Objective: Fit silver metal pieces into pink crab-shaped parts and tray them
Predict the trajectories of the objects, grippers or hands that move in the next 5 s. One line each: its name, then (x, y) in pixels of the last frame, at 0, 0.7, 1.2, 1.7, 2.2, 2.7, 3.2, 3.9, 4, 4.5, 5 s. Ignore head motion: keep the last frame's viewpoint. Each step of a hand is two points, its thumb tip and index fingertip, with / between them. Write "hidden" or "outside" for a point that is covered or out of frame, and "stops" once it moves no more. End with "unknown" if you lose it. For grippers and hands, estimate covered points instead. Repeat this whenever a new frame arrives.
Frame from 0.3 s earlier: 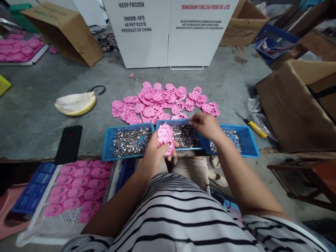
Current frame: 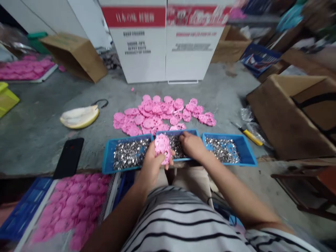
pink crab-shaped plastic part: (163, 148) (161, 148) (161, 150) (154, 152) (136, 150) (116, 149) (130, 149) (137, 148) (137, 146) (142, 141) (141, 143)
small silver metal piece: hidden hidden hidden hidden hidden hidden hidden (148, 147) (148, 146) (156, 138) (152, 142)
left hand: (168, 155)/(165, 143) (169, 150)/(163, 140) (168, 151)/(163, 140) (159, 155)/(156, 141) (145, 154)/(140, 139) (126, 152)/(121, 140) (140, 146)/(134, 142) (149, 147)/(140, 144) (150, 146)/(140, 142) (139, 135)/(146, 135) (143, 148)/(142, 126)
right hand: (183, 143)/(179, 143) (181, 142)/(177, 140) (181, 143)/(177, 142) (153, 149)/(153, 148) (141, 157)/(143, 155) (140, 152)/(136, 146) (142, 148)/(136, 149) (153, 149)/(147, 147) (152, 148)/(151, 148) (153, 139)/(161, 143) (148, 142)/(156, 144)

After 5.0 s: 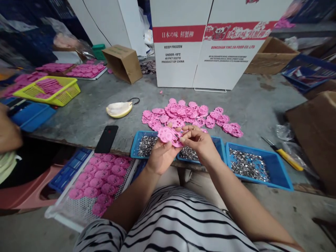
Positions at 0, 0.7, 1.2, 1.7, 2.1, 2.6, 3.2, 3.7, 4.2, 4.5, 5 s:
pink crab-shaped plastic part: (170, 136) (168, 140) (168, 142) (171, 140) (179, 144) (180, 146) (186, 144) (200, 151) (209, 154) (220, 158) (221, 153)
left hand: (175, 140)/(173, 122) (176, 149)/(167, 132) (177, 150)/(167, 134) (174, 145)/(173, 126) (184, 150)/(182, 138) (185, 152)/(184, 140) (192, 151)/(190, 139) (206, 157)/(203, 145) (216, 159)/(212, 150) (233, 163)/(224, 152) (244, 158)/(226, 146)
right hand: (177, 137)/(182, 141) (173, 139)/(178, 145) (172, 140)/(178, 144) (211, 131)/(214, 131) (236, 162)/(228, 160) (232, 167)/(224, 164) (234, 161)/(229, 162) (236, 158)/(232, 158) (237, 156)/(239, 159) (237, 157)/(236, 157) (236, 158)/(234, 156)

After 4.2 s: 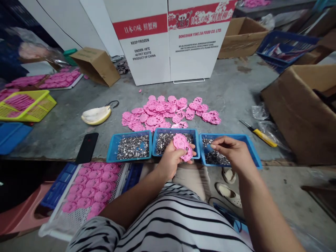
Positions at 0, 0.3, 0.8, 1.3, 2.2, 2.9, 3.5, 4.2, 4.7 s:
pink crab-shaped plastic part: (183, 146) (193, 148) (191, 143) (174, 151) (164, 148) (165, 145) (180, 148) (184, 155) (184, 156)
small silver metal piece: (211, 146) (207, 145) (201, 146) (185, 153) hidden hidden hidden hidden hidden
left hand: (189, 150)/(187, 142) (203, 151)/(197, 142) (208, 145)/(197, 135) (188, 154)/(181, 142) (177, 152)/(171, 140) (179, 149)/(171, 139) (182, 147)/(185, 137) (183, 143)/(191, 146) (184, 146)/(192, 147)
right hand: (209, 144)/(213, 146) (206, 145)/(207, 145) (201, 146)/(202, 145) (186, 153)/(187, 150) (174, 153)/(178, 150) (173, 151)/(178, 154) (185, 150)/(189, 158) (186, 153)/(190, 159) (185, 156)/(189, 161)

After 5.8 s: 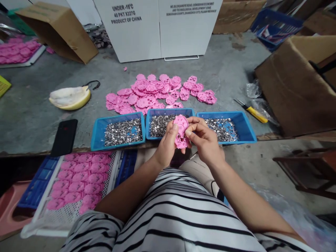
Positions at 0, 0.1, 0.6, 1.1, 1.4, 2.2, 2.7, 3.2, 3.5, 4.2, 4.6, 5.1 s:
pink crab-shaped plastic part: (182, 132) (181, 131) (181, 132) (182, 133) (182, 134) (184, 136) (184, 136) (184, 136) (177, 134) (117, 132) (111, 128) (109, 132)
left hand: (180, 121)/(185, 123) (180, 121)/(184, 125) (177, 125)/(184, 125) (178, 117)/(191, 122) (182, 121)/(188, 125) (187, 123)/(191, 125) (186, 123)/(190, 127) (185, 128)/(189, 127) (181, 136)/(181, 126) (120, 130)/(120, 126) (85, 118)/(117, 119) (80, 126)/(116, 123)
right hand: (184, 130)/(186, 135) (184, 130)/(186, 135) (184, 132)/(186, 136) (188, 131)/(190, 139) (187, 135)/(187, 138) (185, 133)/(192, 141) (184, 135)/(190, 140) (185, 137)/(190, 142) (188, 127)/(186, 126) (144, 130)/(141, 131) (134, 135)/(138, 135) (148, 118)/(144, 120)

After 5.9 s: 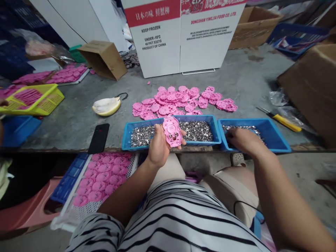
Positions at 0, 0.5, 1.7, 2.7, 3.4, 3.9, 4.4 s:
pink crab-shaped plastic part: (172, 132) (176, 132) (182, 132) (176, 134) stops
small silver metal piece: hidden (227, 127) (189, 136) (189, 140) (186, 136) (184, 136) (182, 137)
left hand: (158, 119)/(177, 126) (166, 121)/(180, 125) (198, 137)/(182, 128) (191, 138)/(176, 132) (164, 135)/(180, 118) (164, 141)/(178, 121) (162, 139)/(178, 122)
right hand: (230, 138)/(227, 141) (226, 127)/(222, 126) (187, 136)/(191, 136) (185, 138)/(191, 141) (185, 135)/(190, 141) (183, 134)/(187, 142) (183, 135)/(189, 139)

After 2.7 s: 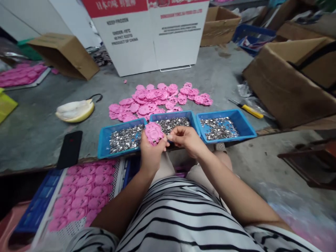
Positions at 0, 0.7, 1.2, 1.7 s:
small silver metal piece: (167, 138) (164, 135) (161, 135) (160, 136)
left hand: (169, 136)/(155, 131) (136, 137)/(156, 117) (138, 144)/(155, 120) (136, 141)/(156, 121)

